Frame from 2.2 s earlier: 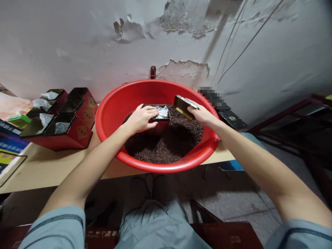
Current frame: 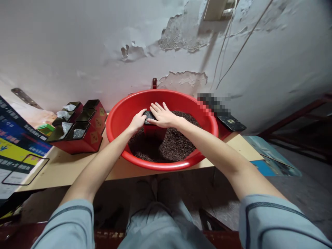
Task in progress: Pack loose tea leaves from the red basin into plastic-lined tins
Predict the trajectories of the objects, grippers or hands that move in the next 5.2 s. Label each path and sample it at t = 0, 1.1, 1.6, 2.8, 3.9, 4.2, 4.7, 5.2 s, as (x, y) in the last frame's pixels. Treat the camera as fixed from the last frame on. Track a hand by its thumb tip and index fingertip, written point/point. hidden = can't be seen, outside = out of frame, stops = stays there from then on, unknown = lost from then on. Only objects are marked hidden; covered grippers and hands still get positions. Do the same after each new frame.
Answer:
red tea tin with plastic liner: (151, 127) (320, 138) (242, 149) (244, 145) (229, 118) stops
black tin lid with gold emblem: (150, 116) outside (249, 143) (254, 140) (233, 108) stops
closed red tin with black lid: (230, 125) (230, 125) (233, 132) (229, 126) (221, 98) stops
open red tin with plastic liner: (82, 138) (82, 138) (82, 138) (82, 138) (82, 138) (82, 138) (82, 138) (89, 141)
left hand: (145, 115)/(147, 108) (330, 90)/outside (253, 130)/(249, 127) (227, 124)/(248, 125) (218, 103)/(217, 97) (218, 106)/(216, 101) (138, 111)/(138, 105) (85, 134)/(86, 128)
right hand: (145, 121)/(148, 108) (331, 129)/outside (240, 145)/(260, 141) (243, 143)/(270, 145) (227, 116)/(240, 111) (229, 114)/(239, 110) (167, 129)/(164, 118) (164, 144)/(158, 140)

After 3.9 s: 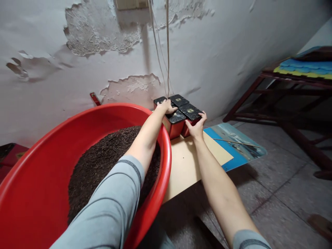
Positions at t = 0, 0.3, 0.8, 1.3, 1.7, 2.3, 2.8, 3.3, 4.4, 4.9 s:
red tea tin with plastic liner: (189, 123) (187, 122) (174, 138) stops
black tin lid with gold emblem: (190, 111) (187, 110) (183, 118) stops
open red tin with plastic liner: outside outside outside outside outside (88, 170) (87, 174) (91, 182) (87, 174) (46, 215)
red-orange tin lid: hidden hidden hidden hidden hidden hidden hidden (66, 176) (69, 200) (69, 200)
left hand: (175, 108)/(173, 101) (174, 113)/(171, 107) (56, 159)/(61, 147) outside outside (100, 167)/(102, 164) (93, 172)/(99, 170) (44, 189)/(50, 180) (98, 164)/(101, 161) (70, 147)/(72, 144)
right hand: (187, 121)/(198, 113) (188, 118)/(198, 111) (112, 168)/(109, 151) (123, 180)/(117, 174) (117, 167)/(114, 161) (107, 149)/(100, 144) (106, 152)/(102, 146) (104, 150)/(103, 145) (104, 149)/(102, 147) (78, 170)/(70, 151)

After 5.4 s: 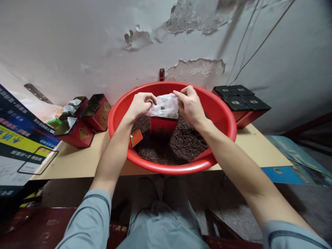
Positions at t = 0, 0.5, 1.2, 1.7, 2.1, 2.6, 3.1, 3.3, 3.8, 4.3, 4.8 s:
left hand: (152, 103)/(156, 103) (147, 104)/(158, 100) (146, 112)/(155, 105) (157, 113)/(162, 111) (153, 117)/(159, 115) (146, 121)/(155, 112) (150, 121)/(155, 109) (150, 118)/(154, 108) (144, 116)/(151, 109) (150, 125)/(158, 119) (150, 129)/(155, 115)
right hand: (178, 99)/(172, 95) (179, 107)/(171, 105) (178, 115)/(169, 105) (169, 115)/(166, 118) unknown

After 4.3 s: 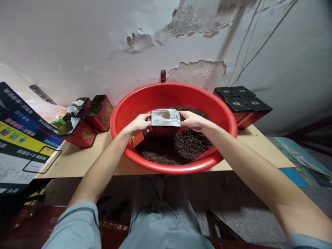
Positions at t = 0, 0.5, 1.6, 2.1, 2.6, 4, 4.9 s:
open red tin with plastic liner: (165, 125) (164, 123) (169, 127) (171, 128) hidden hidden (166, 114)
left hand: (152, 126)/(159, 120) (151, 129)/(156, 116) (164, 138)/(167, 117) (164, 137)/(170, 126) unknown

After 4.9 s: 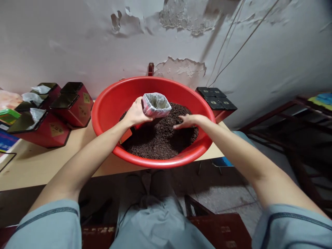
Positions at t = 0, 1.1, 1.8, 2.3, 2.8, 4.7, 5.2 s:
right hand: (172, 128)/(177, 116) (175, 111)/(171, 101) (170, 128)/(173, 122) (168, 156)/(161, 144) (174, 126)/(165, 119) (167, 108)/(159, 101) (172, 115)/(175, 117)

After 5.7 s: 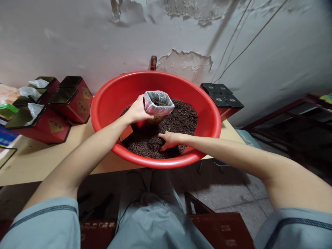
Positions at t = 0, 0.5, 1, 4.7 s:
left hand: (154, 118)/(151, 97) (154, 118)/(153, 98) (156, 116)/(156, 98) (156, 125)/(159, 104)
right hand: (162, 151)/(157, 138) (181, 126)/(175, 122) (155, 100)/(148, 93) (167, 102)/(160, 103)

